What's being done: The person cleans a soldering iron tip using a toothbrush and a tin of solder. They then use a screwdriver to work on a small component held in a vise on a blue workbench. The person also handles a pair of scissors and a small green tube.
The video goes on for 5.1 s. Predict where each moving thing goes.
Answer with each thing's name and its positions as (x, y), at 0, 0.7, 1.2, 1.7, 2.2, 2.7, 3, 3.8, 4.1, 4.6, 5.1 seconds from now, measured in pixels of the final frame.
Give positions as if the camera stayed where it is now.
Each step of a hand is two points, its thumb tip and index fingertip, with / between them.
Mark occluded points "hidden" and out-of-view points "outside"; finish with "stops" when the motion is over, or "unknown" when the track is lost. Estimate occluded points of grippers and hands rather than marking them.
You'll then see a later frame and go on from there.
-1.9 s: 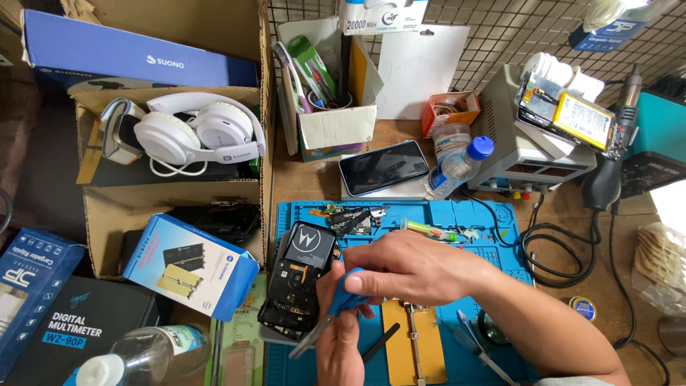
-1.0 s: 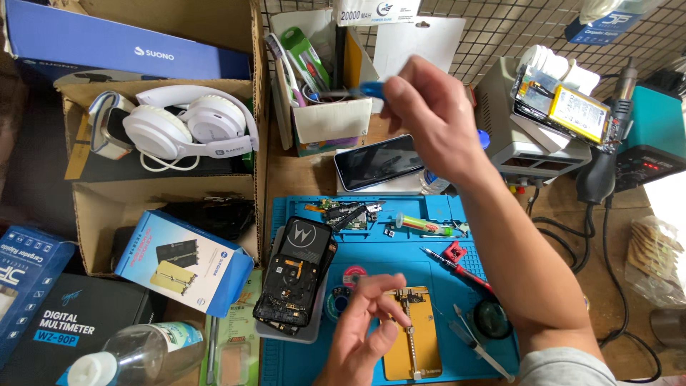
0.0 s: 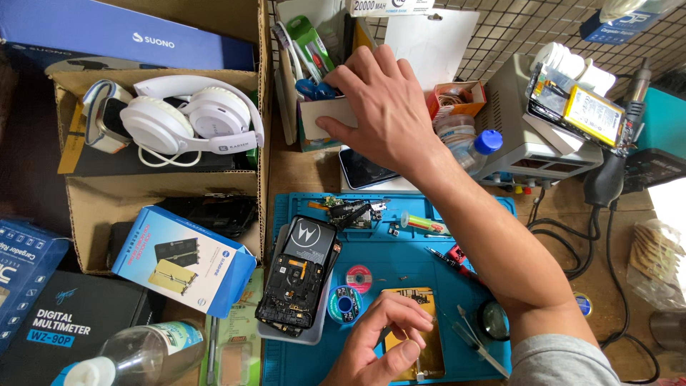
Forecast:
green flux tube: (424, 224) (424, 224) (424, 224) (427, 226) (422, 234) (430, 257) (424, 265) (419, 263) (426, 261) (430, 344) (417, 359)
left hand: (416, 338)/(427, 328) outside (464, 382)/(481, 380) (456, 382)/(472, 377) (450, 371)/(466, 367) (450, 365)/(463, 359) (449, 364)/(462, 358) (449, 366)/(465, 361) (450, 364)/(464, 357) outside/(416, 306) outside/(405, 320)
right hand: (320, 121)/(335, 79) (460, 276)/(428, 217) (508, 274)/(511, 256) (455, 238)/(469, 230) (454, 245)/(463, 232) (442, 259)/(450, 250) (433, 275)/(431, 265) (445, 273)/(435, 261) (438, 266)/(450, 257) (446, 327)/(440, 281) (436, 368)/(405, 302)

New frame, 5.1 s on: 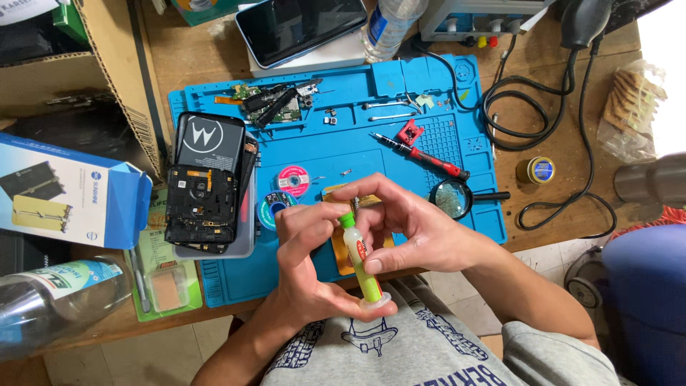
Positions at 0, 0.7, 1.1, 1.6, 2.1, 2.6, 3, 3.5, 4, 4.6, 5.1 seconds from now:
green flux tube: (360, 259) (304, 6) outside outside outside hidden hidden hidden hidden hidden hidden
clear syringe with teal tip: (436, 234) (436, 234) (436, 234) (436, 234) (436, 234) (436, 234) (418, 217) (431, 203) (329, 100) (242, 51) hidden
left hand: (395, 307)/(324, 224) (352, 276)/(288, 216) (352, 269)/(336, 220) (364, 267)/(349, 225) (365, 279)/(374, 258) (373, 268)/(396, 264) (380, 288)/(371, 277) (370, 276)/(374, 275) (346, 284)/(364, 277) (344, 291)/(361, 290) (346, 286)/(364, 288)
right hand: (369, 269)/(337, 203) (270, 26)/outside outside outside outside/(336, 6) (460, 165)/(483, 178) (419, 231)/(440, 218) (431, 211)/(447, 207) (331, 115)/(338, 94) (262, 62)/(246, 35) (195, 59)/(208, 61)

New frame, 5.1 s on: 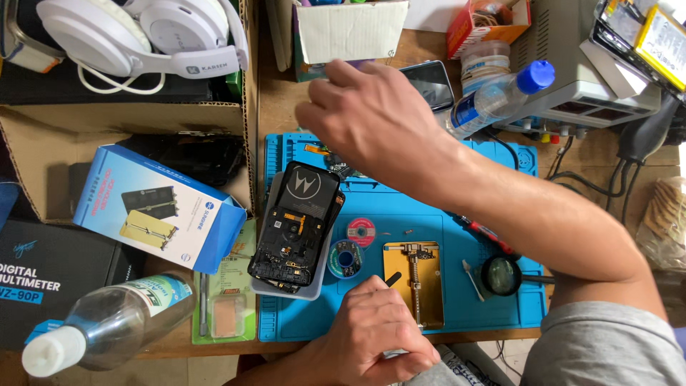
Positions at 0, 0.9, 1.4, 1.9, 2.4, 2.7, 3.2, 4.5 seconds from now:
red and black screwdriver: (485, 233) (485, 233) (485, 233) (485, 233) (485, 233) (485, 233) (485, 233) (422, 290)
left hand: (430, 353)/(436, 354) (435, 357)/(434, 359) (433, 361)/(435, 359) (430, 357)/(433, 359) (441, 357)/(439, 354) (448, 354)/(444, 351) (465, 349)/(454, 344) (384, 294)/(383, 284)
right hand: (316, 117)/(325, 121) (295, 113)/(295, 118) (280, 123)/(275, 126) (283, 120)/(279, 125) (408, 180)/(425, 170) (503, 251)/(525, 244) (515, 272)/(529, 282) (442, 300)/(446, 283)

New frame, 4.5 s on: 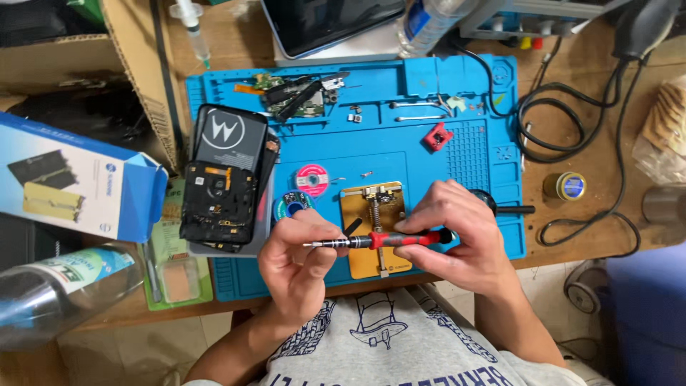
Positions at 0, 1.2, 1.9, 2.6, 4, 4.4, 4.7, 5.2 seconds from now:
red and black screwdriver: (377, 240) (293, 276) (271, 300) (289, 287) (298, 282) (304, 270) (303, 245) (325, 96)
black curved tweezers: (352, 227) (330, 245) (315, 97) outside outside outside stops
left hand: (326, 251)/(329, 239) (270, 280)/(308, 269) (251, 310)/(291, 288) (267, 288)/(308, 281) (283, 287)/(318, 278) (278, 283)/(307, 262) (275, 264)/(297, 242) (320, 255)/(324, 231)
right hand: (396, 250)/(401, 231) (327, 251)/(347, 238) (374, 80)/(384, 71) outside outside (332, 321)/(333, 259) (314, 277)/(328, 245) (313, 118)/(315, 96)

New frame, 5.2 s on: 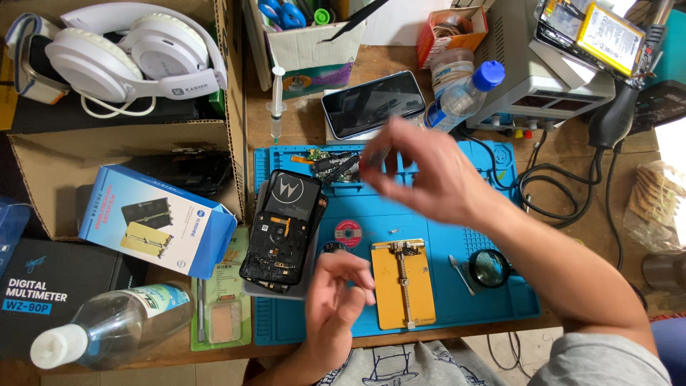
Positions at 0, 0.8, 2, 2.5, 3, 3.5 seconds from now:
red and black screwdriver: (371, 164) (307, 105) (303, 115) (303, 115) hidden hidden
left hand: (363, 290)/(365, 271) (384, 299)/(390, 296) (357, 298)/(365, 297) (391, 309)/(396, 310) (417, 309)/(422, 308) (412, 311)/(418, 306)
right hand: (366, 179)/(370, 164) (307, 118)/(321, 102) (392, 194)/(393, 160) (482, 295)/(483, 290) (458, 289)/(462, 273) (464, 283)/(474, 286)

